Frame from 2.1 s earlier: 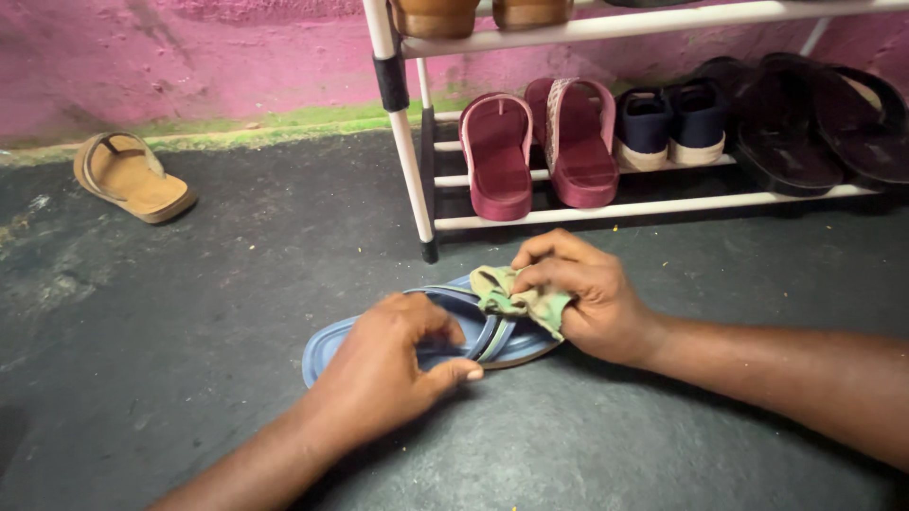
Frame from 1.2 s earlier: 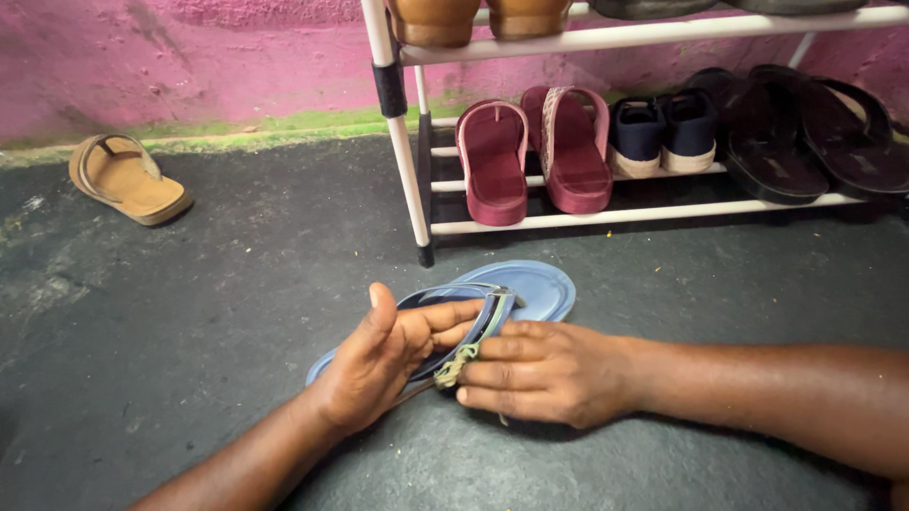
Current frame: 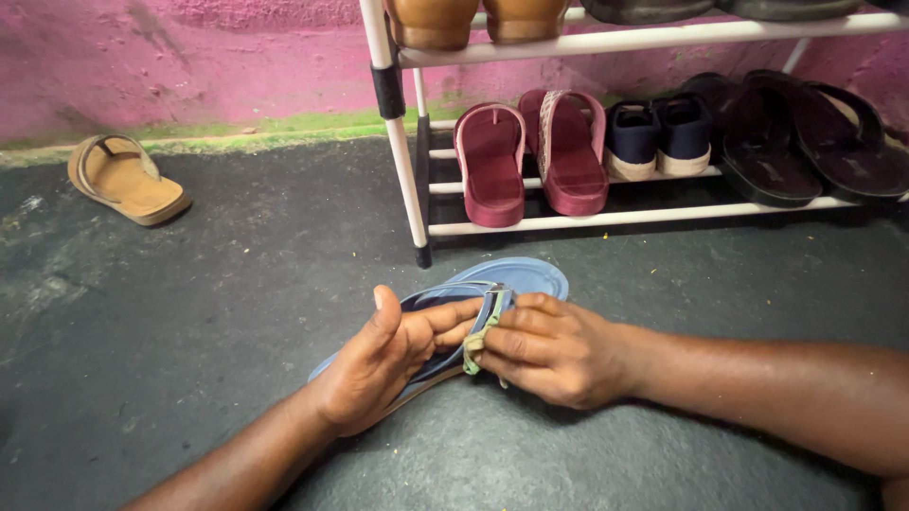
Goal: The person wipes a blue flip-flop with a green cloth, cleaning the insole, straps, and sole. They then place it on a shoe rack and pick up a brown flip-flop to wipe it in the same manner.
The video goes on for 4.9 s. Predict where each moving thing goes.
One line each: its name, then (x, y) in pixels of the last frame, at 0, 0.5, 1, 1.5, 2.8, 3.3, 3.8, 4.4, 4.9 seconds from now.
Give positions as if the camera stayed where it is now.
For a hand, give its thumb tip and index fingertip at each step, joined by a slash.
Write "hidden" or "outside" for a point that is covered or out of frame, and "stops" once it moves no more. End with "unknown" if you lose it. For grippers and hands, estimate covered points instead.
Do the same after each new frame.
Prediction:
blue flip-flop: (440, 335) (439, 332) (443, 336) (432, 348) (450, 389) stops
green cloth: (479, 346) (468, 346) (500, 291) (511, 382) (501, 330) (473, 381) (475, 381) (499, 367) (529, 279)
left hand: (379, 283)/(497, 303) (381, 282)/(495, 304) (389, 291)/(496, 308) (460, 336)/(437, 386) (412, 405)/(436, 389) (416, 402)/(451, 379) (415, 396)/(455, 381) (409, 402)/(477, 355) (446, 410)/(421, 393)
right hand: (503, 368)/(482, 350) (506, 367)/(472, 344) (522, 298)/(492, 271) (526, 395)/(503, 369) (524, 356)/(498, 342) (519, 420)/(480, 404) (518, 415)/(477, 395) (528, 392)/(499, 381) (536, 287)/(528, 283)

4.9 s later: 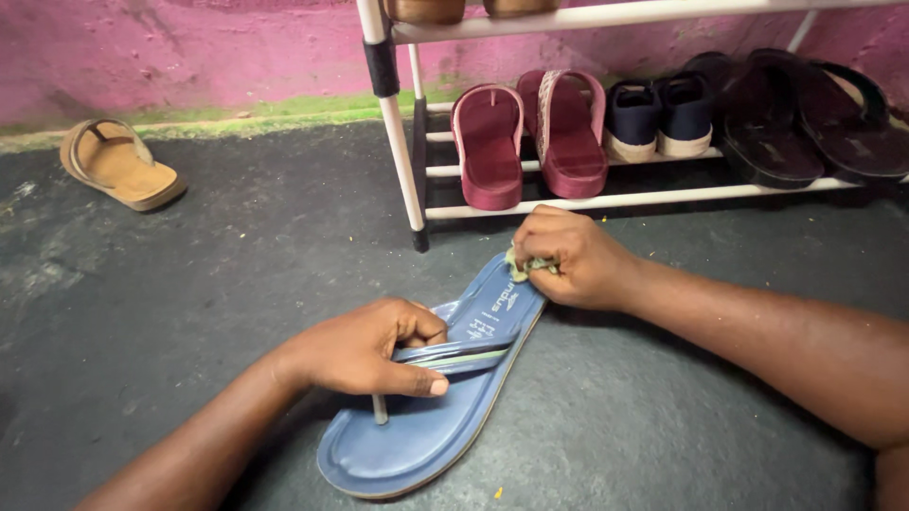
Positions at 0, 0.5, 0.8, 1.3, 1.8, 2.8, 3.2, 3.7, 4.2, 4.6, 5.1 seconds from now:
green cloth: (525, 265) (485, 272) (455, 307) (491, 269) (473, 279) (523, 272) (523, 288) (540, 285) (469, 280) (457, 298) (475, 268)
left hand: (441, 395)/(416, 379) (446, 399)/(419, 375) (445, 399)/(423, 374) (443, 406)/(425, 385) (443, 406)/(437, 377) (446, 400)/(448, 366) (446, 401)/(447, 366) (445, 401)/(449, 367) (446, 403)/(444, 373) (444, 405)/(449, 367) (445, 403)/(449, 365)
right hand: (532, 274)/(525, 270) (522, 299)/(485, 289) (526, 339)/(468, 331) (526, 339)/(475, 297) (520, 342)/(458, 301) (552, 313)/(541, 309) (541, 293)/(532, 297) (553, 276)/(545, 277) (515, 290)/(476, 281) (509, 323)/(466, 302) (515, 293)/(478, 278)

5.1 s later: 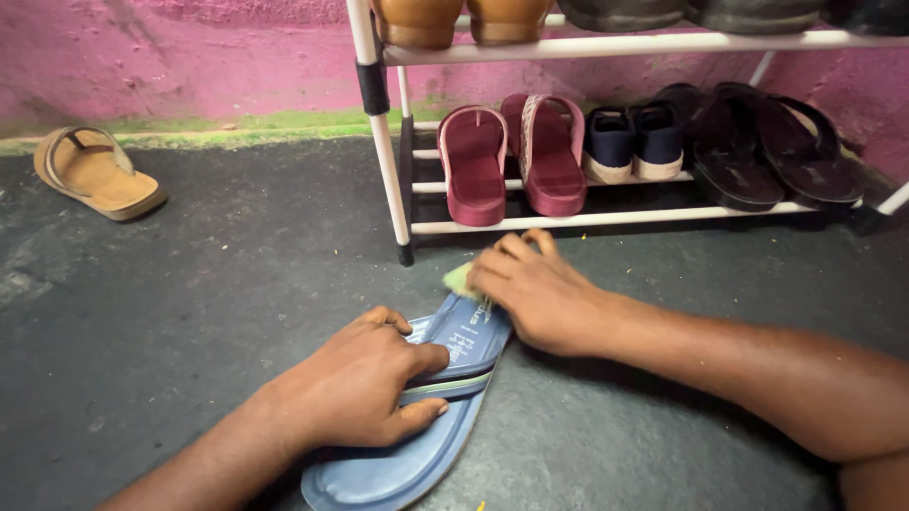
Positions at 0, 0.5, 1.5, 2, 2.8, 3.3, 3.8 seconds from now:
blue flip-flop: (420, 387) (418, 387) (439, 339) stops
green cloth: (464, 281) (481, 275) (490, 304) (473, 292) (544, 314) (521, 353) (519, 350)
left hand: (435, 414)/(439, 377) (435, 411)/(432, 378) (411, 335)/(399, 296) (406, 416)/(412, 281) (421, 405)/(415, 278) stops
right hand: (503, 305)/(467, 291) (514, 287)/(481, 277) (507, 309)/(485, 300) (520, 316)/(467, 308) (581, 314)/(522, 313) (534, 358)/(502, 341) (536, 355)/(522, 344)

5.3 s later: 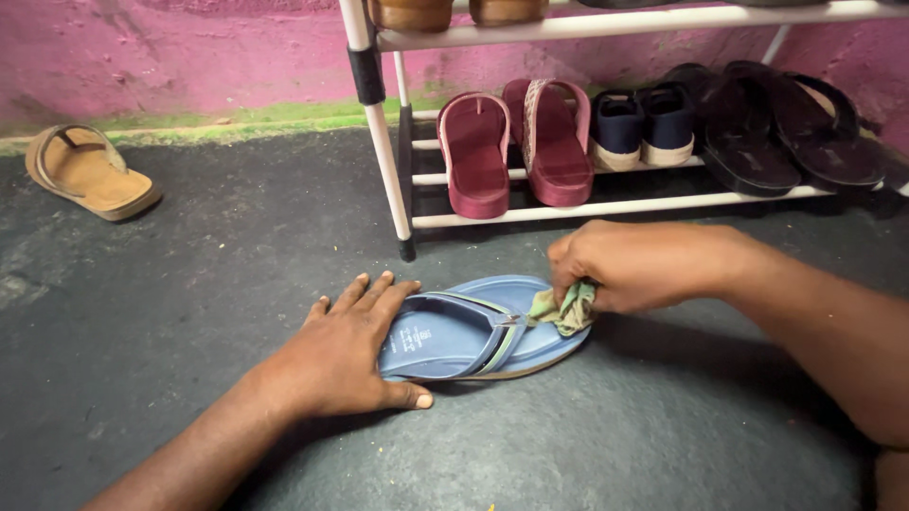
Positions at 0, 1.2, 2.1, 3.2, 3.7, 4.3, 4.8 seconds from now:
blue flip-flop: (450, 334) (437, 345) stops
green cloth: (564, 307) (481, 262) (419, 336) (423, 344) (460, 345) (439, 363) (452, 359)
left hand: (426, 409)/(411, 281) (466, 422)/(444, 262) (380, 358)/(401, 347) (388, 351)/(404, 341) (417, 360)/(445, 338) (420, 372)/(419, 357) (447, 362)/(436, 344)
right hand: (589, 308)/(551, 306) (516, 314)/(498, 270) (497, 325)/(476, 301) (485, 338)/(469, 297) stops

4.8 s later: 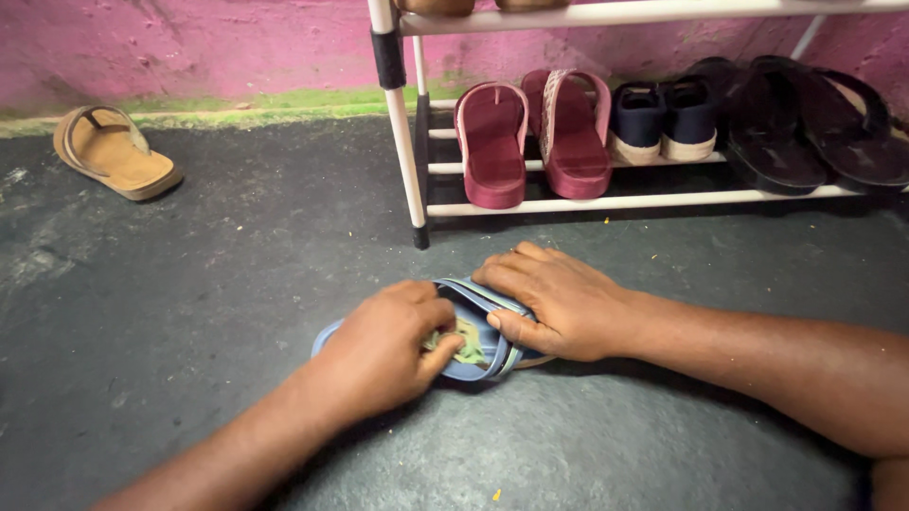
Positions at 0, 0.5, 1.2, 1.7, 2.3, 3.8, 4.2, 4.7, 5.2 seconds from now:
green cloth: (459, 342) (413, 322) (379, 334) (359, 323) (402, 287) (449, 342) (352, 371) (479, 326) (556, 266)
left hand: (454, 345)/(444, 327) (411, 328)/(402, 311) (378, 335)/(377, 318) (359, 322)/(347, 301) (392, 298)/(381, 290) (436, 355)/(440, 339) (343, 363)/(350, 366) (479, 357)/(474, 304) (477, 389)/(468, 325)
right hand: (492, 322)/(477, 281) (493, 321)/(478, 280) (494, 320)/(478, 279) (494, 321)/(478, 280) (493, 316)/(478, 273) (494, 320)/(475, 277) (490, 319)/(474, 280) (511, 360)/(503, 276) (530, 268)/(530, 241)

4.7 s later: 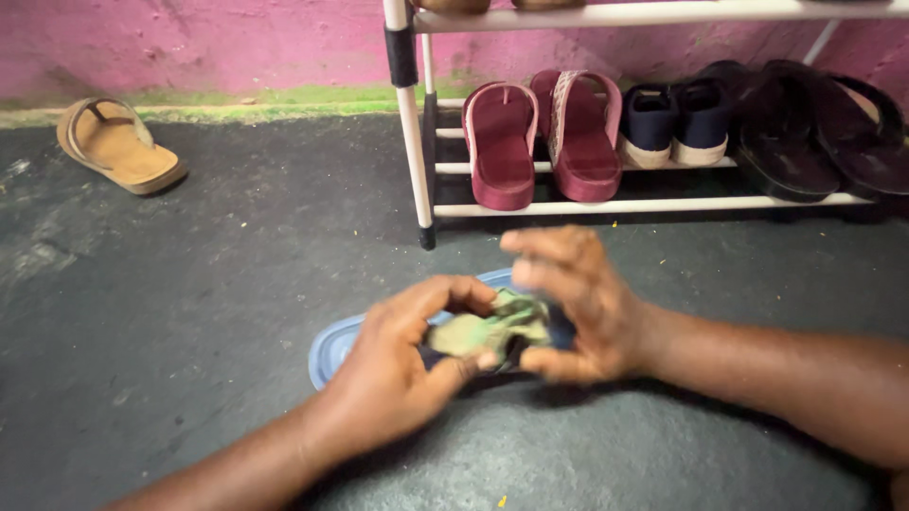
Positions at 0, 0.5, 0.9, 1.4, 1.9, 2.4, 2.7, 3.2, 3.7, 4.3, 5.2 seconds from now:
blue flip-flop: (443, 332) (452, 324) (447, 357) (443, 342) (446, 351) (445, 335) (443, 339) (448, 331) (546, 209) (511, 295) (448, 291)
green cloth: (490, 326) (566, 267) (582, 267) (523, 281) (522, 277) (557, 217) (514, 281) (561, 222) (692, 179) (515, 298) hidden
left hand: (490, 357)/(485, 304) (485, 390)/(477, 325) (469, 349)/(460, 333) (460, 332)/(453, 322) (463, 342)/(475, 320) (432, 312)/(458, 309) (439, 312)/(460, 307) (457, 345)/(446, 288) (449, 331)/(437, 245) (464, 337)/(460, 298) (377, 365)/(364, 305)
right hand: (520, 361)/(515, 276) (540, 268)/(540, 242) (548, 278)/(552, 259) (517, 366)/(501, 343) (516, 337)/(509, 320) (557, 224)/(547, 207) (528, 302)/(515, 286) (542, 225)/(534, 201) (633, 227)/(615, 152) (520, 298)/(485, 251) (563, 257)/(532, 204)

